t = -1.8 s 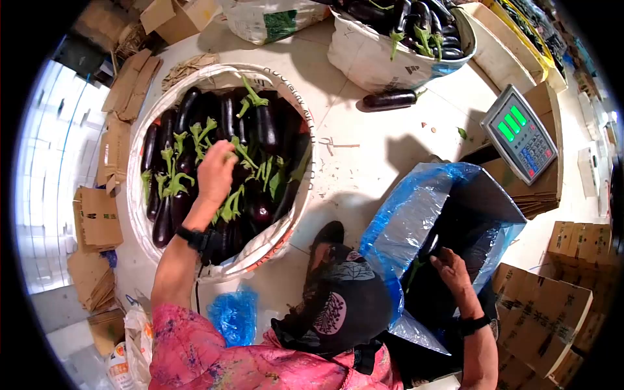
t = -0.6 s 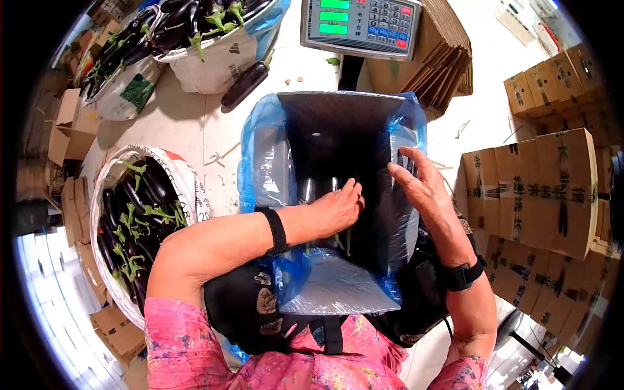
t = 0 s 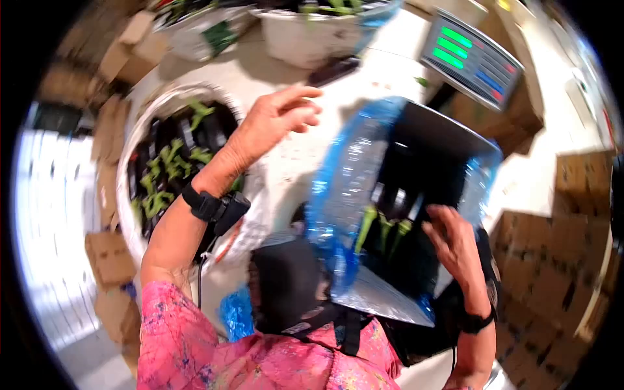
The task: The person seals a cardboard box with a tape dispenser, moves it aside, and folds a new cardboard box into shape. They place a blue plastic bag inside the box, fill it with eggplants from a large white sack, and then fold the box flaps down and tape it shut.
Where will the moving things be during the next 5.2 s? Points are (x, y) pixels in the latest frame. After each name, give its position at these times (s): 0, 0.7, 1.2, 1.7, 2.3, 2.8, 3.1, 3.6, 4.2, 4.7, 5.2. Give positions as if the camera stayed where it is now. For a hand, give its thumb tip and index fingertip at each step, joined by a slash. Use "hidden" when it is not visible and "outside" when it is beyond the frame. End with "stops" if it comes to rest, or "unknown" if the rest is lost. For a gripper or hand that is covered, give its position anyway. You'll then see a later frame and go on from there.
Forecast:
plump dark eggplant: hidden (182, 205) (166, 205) (270, 190) (416, 241) (424, 234) (423, 234) (425, 234) (411, 245) hidden hidden
long dark eggplant: (226, 205) (226, 205) (226, 205) (226, 205) (226, 205) (226, 205) (229, 202) (196, 220) (214, 163) (410, 201) (410, 251)
left hand: (311, 109)/(320, 96) (195, 200)/(181, 187) (150, 212)/(162, 200) (231, 239)/(259, 149) (241, 205)/(249, 189) (206, 205)/(208, 202) (237, 201)/(217, 188) (177, 220)/(195, 205) (199, 155)/(237, 125) (436, 181)/(441, 171) (428, 244)/(430, 215)
right hand: (428, 226)/(432, 212) (380, 245)/(381, 232) (368, 242)/(372, 229) (310, 139)/(310, 130) (414, 218)/(430, 212) (416, 225)/(433, 214) (416, 225)/(432, 213) (416, 227)/(433, 209) (418, 225)/(428, 214) (394, 241)/(395, 204) (421, 279)/(425, 260)

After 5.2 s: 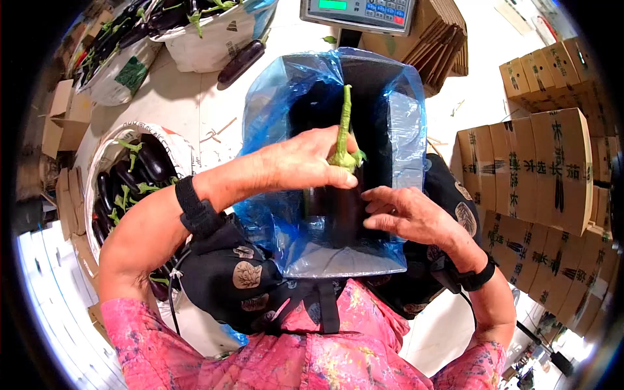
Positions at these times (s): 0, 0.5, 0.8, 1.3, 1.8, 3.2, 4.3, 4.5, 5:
long purple eggplant: (187, 207) (187, 207) (187, 207) (187, 207) (187, 207) (126, 208) (139, 220) (153, 214) (142, 207)
left hand: (353, 186)/(351, 157) (351, 177)/(334, 152) (336, 179)/(334, 164) (136, 168)/(136, 171) (154, 173)/(151, 170) (137, 222)/(139, 218) (115, 213)/(117, 208) (129, 208)/(131, 209) (159, 170)/(146, 172)
right hand: (367, 226)/(367, 204) (350, 212)/(343, 195) (342, 213)/(316, 186) (340, 209)/(322, 185) (339, 210)/(321, 188) (341, 202)/(331, 189) (337, 205)/(329, 189) (337, 204)/(329, 187) (336, 204)/(325, 189)

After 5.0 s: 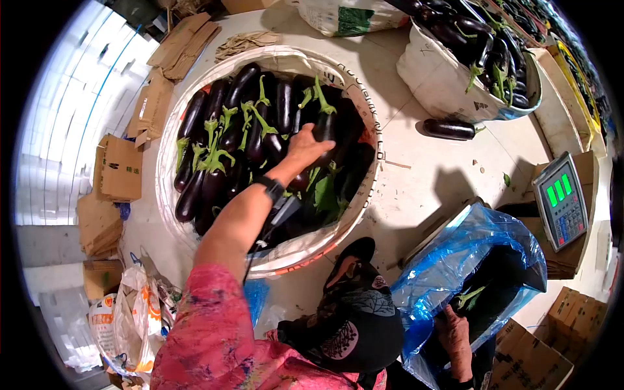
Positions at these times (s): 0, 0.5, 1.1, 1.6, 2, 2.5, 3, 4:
long dark eggplant: (447, 326) (446, 322) (441, 313) (435, 310) (444, 312) (436, 308) (444, 316) (443, 317)
thick long-stemmed eggplant: (324, 134) (269, 184) hidden hidden hidden hidden hidden hidden
reddish-purple eggplant: hidden (311, 167) (363, 127) (471, 327) (446, 317) (436, 311) (452, 320) (442, 316)
left hand: (333, 144)/(311, 125) (328, 161)/(324, 142) (348, 173)/(357, 154) (471, 306)/(483, 316) (456, 305)/(459, 312) (443, 301)/(445, 298) (454, 300)/(473, 300) (452, 290)/(463, 294)
right hand: (436, 321)/(440, 306) (435, 323)/(440, 305) (467, 306)/(475, 303) (465, 290)/(466, 291) (475, 283)/(474, 283) (463, 280)/(463, 286) (437, 320)/(453, 310) (455, 303)/(466, 294)

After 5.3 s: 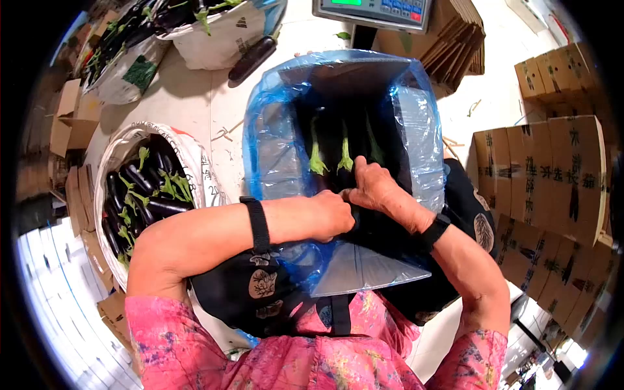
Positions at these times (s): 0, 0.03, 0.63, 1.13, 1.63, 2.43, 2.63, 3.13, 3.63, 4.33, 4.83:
long dark eggplant: (346, 200) (347, 200) (360, 203) (365, 199) (352, 206) (352, 206) (352, 206) (352, 206) (352, 206) (352, 206) hidden
long purple eggplant: (168, 207) (168, 207) (168, 207) (168, 207) (175, 209) (238, 175) (351, 187) (360, 168) (342, 155) (381, 152) (378, 148)
left hand: (329, 236)/(332, 228) (329, 238)/(332, 229) (136, 210)/(136, 206) (171, 218)/(160, 214) (158, 198)/(147, 208) (231, 255)/(239, 245) (320, 278)/(360, 284) (371, 226)/(366, 181) (309, 168)/(346, 172) (391, 188)/(359, 138) (338, 212)/(347, 180)
right hand: (343, 196)/(361, 170) (343, 196)/(361, 171) (347, 187)/(363, 172) (345, 183)/(370, 175) (377, 160)/(383, 149) (372, 161)/(357, 167) (383, 151)/(354, 149) (416, 129)/(385, 133) (467, 129)/(457, 124) (412, 149)/(436, 121) (383, 168)/(373, 148)

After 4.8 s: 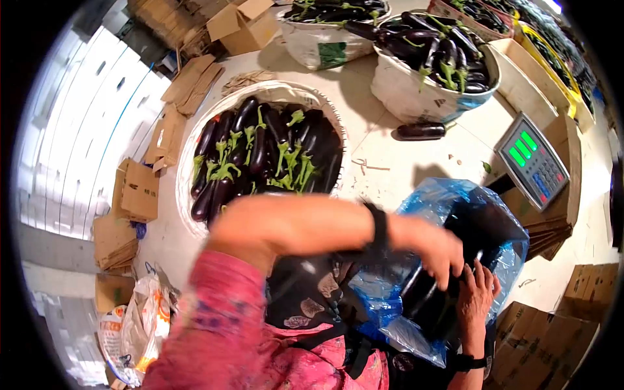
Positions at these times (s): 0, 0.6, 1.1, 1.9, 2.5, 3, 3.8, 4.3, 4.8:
glossy purple eggplant: (276, 125) (276, 125) (280, 121) (461, 255) (457, 254) (457, 257) (453, 257) (453, 257) hidden
left hand: (439, 289)/(449, 274) (290, 141)/(270, 139) (269, 143)/(290, 144) (465, 265)/(447, 271) (461, 264)/(438, 263) (459, 274)/(449, 246) (483, 286)/(488, 280) (343, 88)/(349, 88) (252, 194)/(251, 186)
right hand: (465, 282)/(470, 266) (466, 279)/(470, 265) (466, 281)/(470, 265) (466, 286)/(475, 268) (466, 281)/(475, 265) (472, 285)/(482, 271) (492, 290)/(504, 274) (471, 282)/(473, 272) (452, 266)/(455, 248)

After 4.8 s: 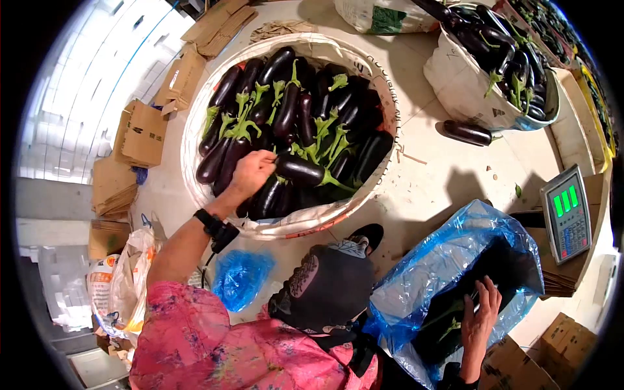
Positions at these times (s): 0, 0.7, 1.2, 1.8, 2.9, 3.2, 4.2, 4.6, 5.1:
open cardboard box: (463, 295) (463, 295) (463, 295) (463, 295) (463, 295) (463, 295) (458, 302) (470, 310) (468, 316)
blue plastic liner bag: (458, 291) (458, 291) (458, 291) (458, 291) (458, 291) (458, 291) (454, 299) (467, 306) (450, 314)
long purple eggplant: (482, 300) (482, 300) (482, 300) (482, 300) (482, 300) (482, 300) (484, 306) (490, 318) (492, 329)
glossy purple eggplant: hidden hidden hidden hidden (486, 298) (509, 314) (480, 295) (484, 304) (484, 311)
curved-stem purple eggplant: (273, 198) (274, 198) (272, 170) (518, 311) (482, 285) (506, 298) (472, 279) (482, 288) (481, 294)
left hand: (272, 165)/(273, 155) (283, 184)/(273, 173) (255, 150)/(258, 139) (448, 299)/(504, 290) (447, 310)/(459, 306) (458, 343)/(484, 338) (507, 239)/(517, 231) (529, 239)/(535, 237) (439, 289)/(447, 296)
right hand: (472, 299)/(480, 283) (475, 268)/(496, 249) (473, 272)/(497, 257) (473, 279)/(499, 268) (488, 288)/(504, 281) (515, 328)/(529, 316) (511, 320)/(518, 316) (525, 337)/(533, 332) (518, 343)/(522, 341)

